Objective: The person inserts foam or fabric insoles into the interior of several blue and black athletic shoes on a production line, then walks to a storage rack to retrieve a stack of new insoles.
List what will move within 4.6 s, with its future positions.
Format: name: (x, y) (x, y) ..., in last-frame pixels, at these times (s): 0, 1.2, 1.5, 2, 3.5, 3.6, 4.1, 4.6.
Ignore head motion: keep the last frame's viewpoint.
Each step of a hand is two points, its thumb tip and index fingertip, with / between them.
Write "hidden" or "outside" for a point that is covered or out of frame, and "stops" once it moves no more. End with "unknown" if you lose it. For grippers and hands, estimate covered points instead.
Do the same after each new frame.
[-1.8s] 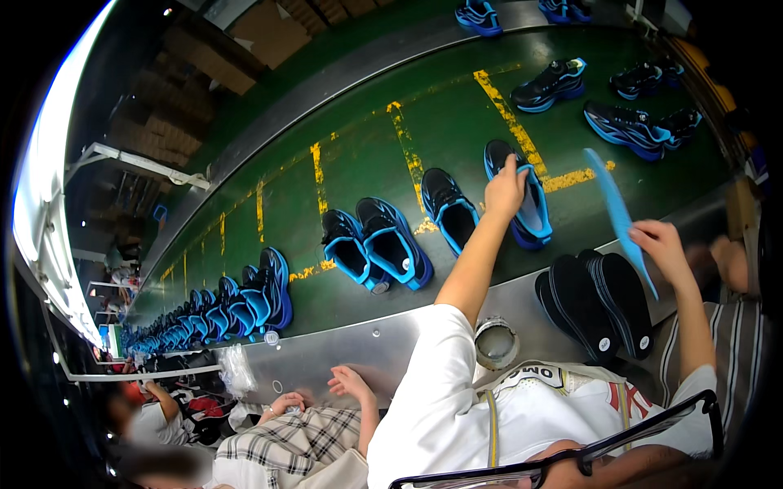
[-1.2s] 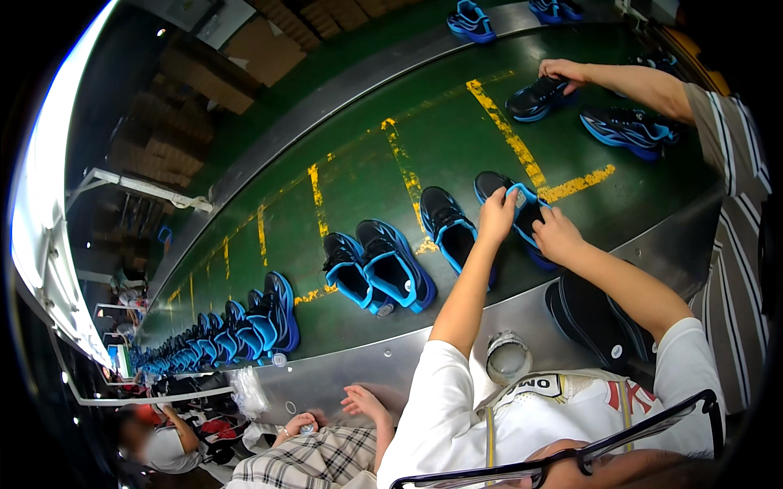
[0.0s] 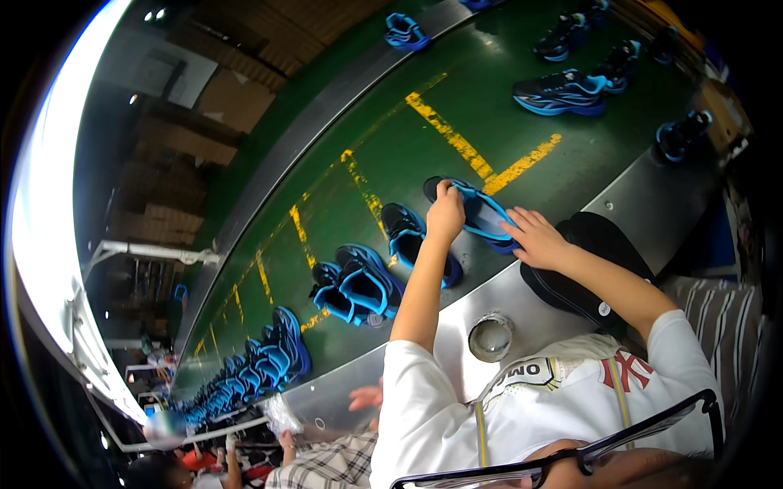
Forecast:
clear round jar: (491, 337) (503, 326) (507, 324) (530, 299) stops
left hand: (457, 202)/(455, 199) (510, 312)/(501, 299) (533, 332)/(519, 313) (473, 292)/(456, 274) (660, 363)/(668, 354) (673, 406)/(678, 400) unknown
right hand: (516, 252)/(508, 233) (540, 141)/(536, 112) (529, 108)/(531, 108) (548, 147)/(547, 122) (633, 432)/(632, 430) (618, 450)/(615, 448) (695, 456)/(695, 454) unknown

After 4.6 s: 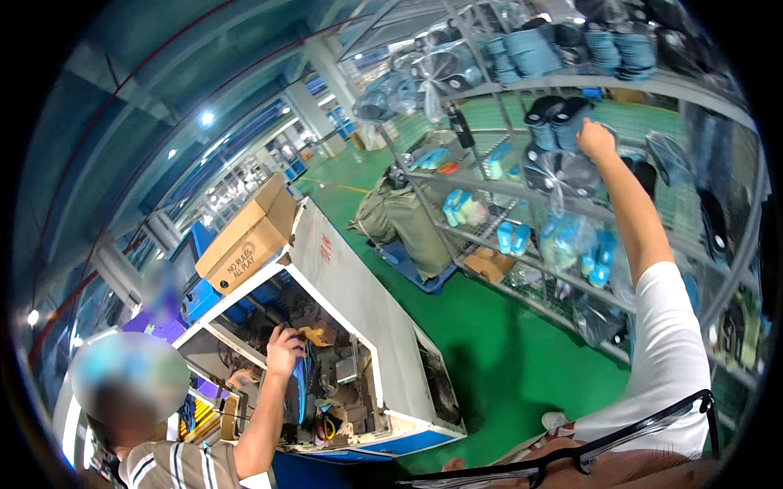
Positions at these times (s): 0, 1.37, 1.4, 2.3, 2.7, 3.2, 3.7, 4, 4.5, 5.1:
left hand: (297, 343)/(297, 334) outside outside unknown
right hand: (581, 134)/(586, 127) outside outside unknown

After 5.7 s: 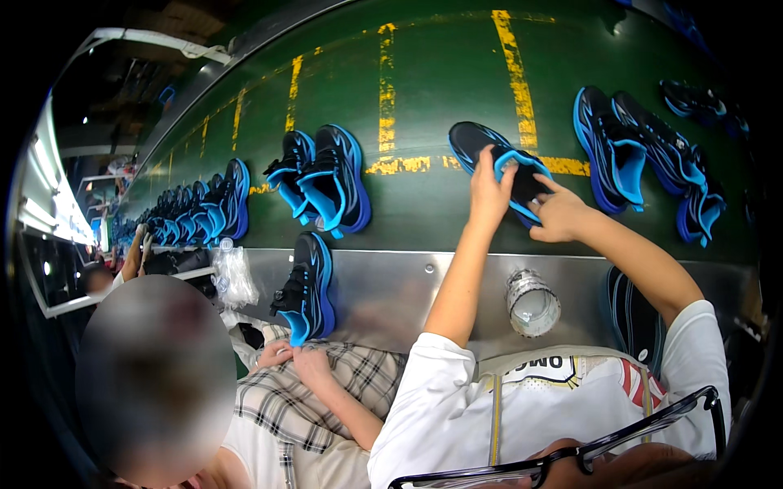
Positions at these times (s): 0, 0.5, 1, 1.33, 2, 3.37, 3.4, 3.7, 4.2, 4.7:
black and blue athletic shoe: (504, 171) (512, 185) (479, 332) (606, 132) stops
black and blue athletic shoe: (608, 149) (608, 149) (608, 149) (608, 149) (610, 162) (612, 180) (612, 181) (611, 180) (613, 181) (606, 180)
black insole with blue underside: (526, 186) (531, 207) (448, 324) hidden hidden hidden hidden hidden hidden hidden
black insole with blue underside: hidden hidden (678, 318) (681, 323) (687, 173) (629, 193) (629, 194) (628, 192) (627, 195) hidden
left hand: (512, 165)/(493, 147) (499, 177)/(493, 165) (401, 300)/(397, 283) (433, 336)/(416, 308) (620, 130)/(604, 104) (619, 147)/(610, 154) (619, 148)/(609, 154) (619, 150)/(610, 158) (620, 153)/(613, 159) (627, 164)/(616, 148)
right hand: (533, 230)/(547, 218) (574, 261)/(570, 241) (635, 342)/(655, 316) (637, 344)/(655, 327) (686, 233)/(697, 206) (620, 201)/(619, 202) (620, 202)/(620, 203) (618, 200)/(616, 199) (621, 209)/(618, 206) (601, 198)/(588, 182)

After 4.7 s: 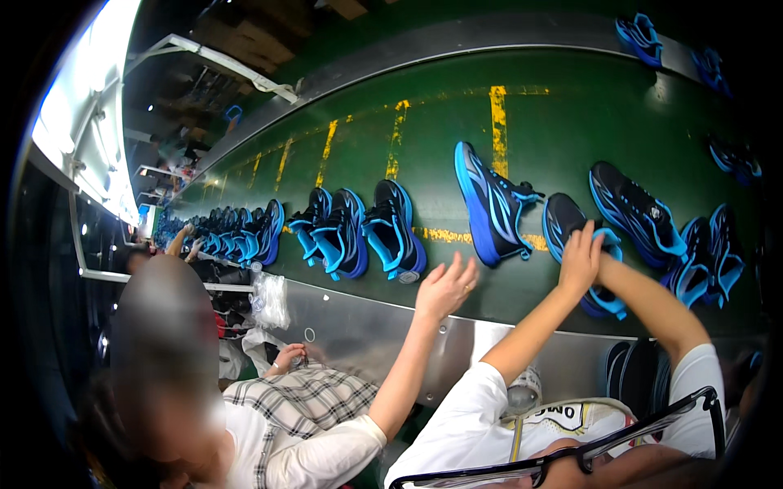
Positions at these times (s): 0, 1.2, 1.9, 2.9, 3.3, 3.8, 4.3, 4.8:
black and blue athletic shoe: (492, 205) (492, 205) (492, 205) (492, 205) (492, 205) (499, 379) (494, 382) (532, 324)
black and blue athletic shoe: (636, 214) (636, 214) (636, 214) (658, 239) (662, 330) (631, 353) (587, 322) (616, 267)
black insole with blue underside: hidden hidden hidden hidden hidden hidden (483, 394) (535, 323)
black insole with blue underside: hidden (606, 285) (602, 270) stops
left hand: (598, 238)/(589, 222) (596, 265)/(596, 254) (657, 225)/(647, 188) (663, 191)/(654, 186) (670, 289)/(659, 274) (482, 384)/(484, 373) (471, 368)/(469, 345) (495, 284)/(495, 284)
right hand: (584, 272)/(574, 255) (609, 344)/(615, 329) (691, 312)/(700, 291) (684, 388)/(707, 363) (665, 384)/(693, 335) (664, 379)/(673, 316) (623, 329)/(619, 283) (660, 267)/(654, 236)

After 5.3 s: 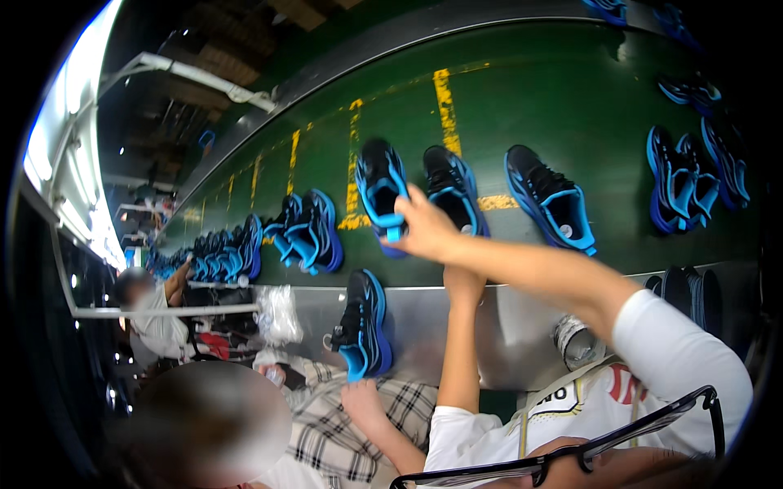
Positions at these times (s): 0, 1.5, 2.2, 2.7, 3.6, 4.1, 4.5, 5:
black and blue athletic shoe: (454, 193) (385, 228) stops
black and blue athletic shoe: (551, 200) (551, 200) (537, 261) (524, 314) (524, 341) (516, 332) (513, 325) (517, 305)
black and blue athletic shoe: (383, 196) (420, 199) stops
black and blue athletic shoe: (363, 325) (404, 327) (431, 349) (431, 349) (431, 349) (433, 341) (452, 341) (469, 332)
black insole with blue underside: (564, 218) (564, 218) (535, 264) (526, 323) (532, 362) (525, 356) (520, 352) (543, 365)
left hand: (488, 255)/(473, 233) (421, 347)/(417, 351) (496, 300)/(470, 280) (499, 278)/(488, 259) (592, 356)/(591, 349) (415, 345)/(392, 335) (412, 315)/(421, 327) (482, 273)/(482, 250)
right hand: (389, 242)/(397, 212) (664, 209)/(673, 191) (539, 302)/(541, 285) (544, 366)/(538, 344) (663, 307)/(664, 285) (511, 308)/(507, 295) (503, 290)/(498, 282) (677, 288)/(683, 260)

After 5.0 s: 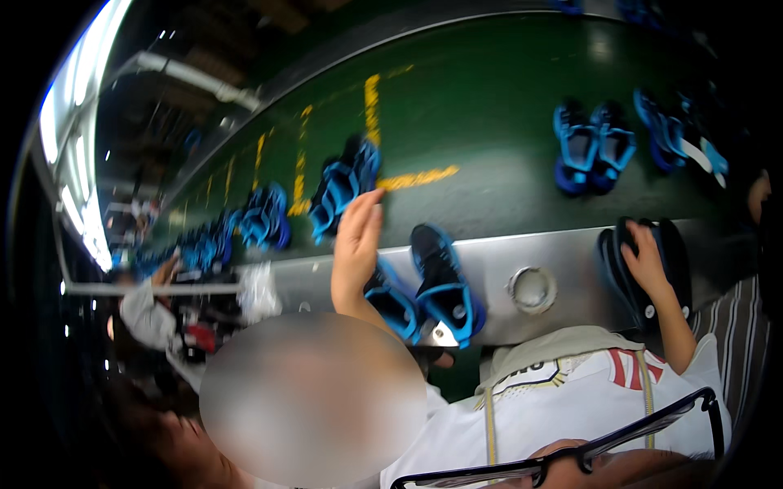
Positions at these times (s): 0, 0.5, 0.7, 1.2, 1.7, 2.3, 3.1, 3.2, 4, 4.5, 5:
black and blue athletic shoe: (445, 284) (445, 284) (445, 284) (457, 278) (502, 187) (501, 149) stops
black and blue athletic shoe: (574, 147) (577, 146) (571, 147) (557, 153) (557, 153) (559, 163) (552, 164) (549, 163) (550, 168) (551, 168) (552, 160)
black insole with blue underside: (450, 306) hidden hidden hidden (513, 178) hidden hidden hidden hidden hidden hidden
black insole with blue underside: hidden (687, 253) (687, 253) (687, 253) (687, 253) (618, 166) (566, 164) (566, 163) (558, 171) (556, 173) (567, 166)
left hand: (379, 211)/(382, 195) (581, 141)/(570, 114) (565, 118)/(554, 108) (448, 317)/(455, 277) (463, 167)/(453, 148) (553, 130)/(541, 134) (547, 138)/(538, 139) (545, 139)/(533, 136) (543, 143)/(533, 142) (544, 145)/(537, 132) (554, 159)/(545, 141)
right hand: (625, 250)/(628, 221) (627, 309)/(645, 280) (629, 311)/(647, 280) (673, 305)/(685, 267) (685, 291)/(695, 266) (611, 170)/(610, 175) (561, 181)/(564, 170) (565, 186)/(570, 173) (563, 187)/(562, 185) (568, 197)/(563, 192) (570, 206)/(575, 202)

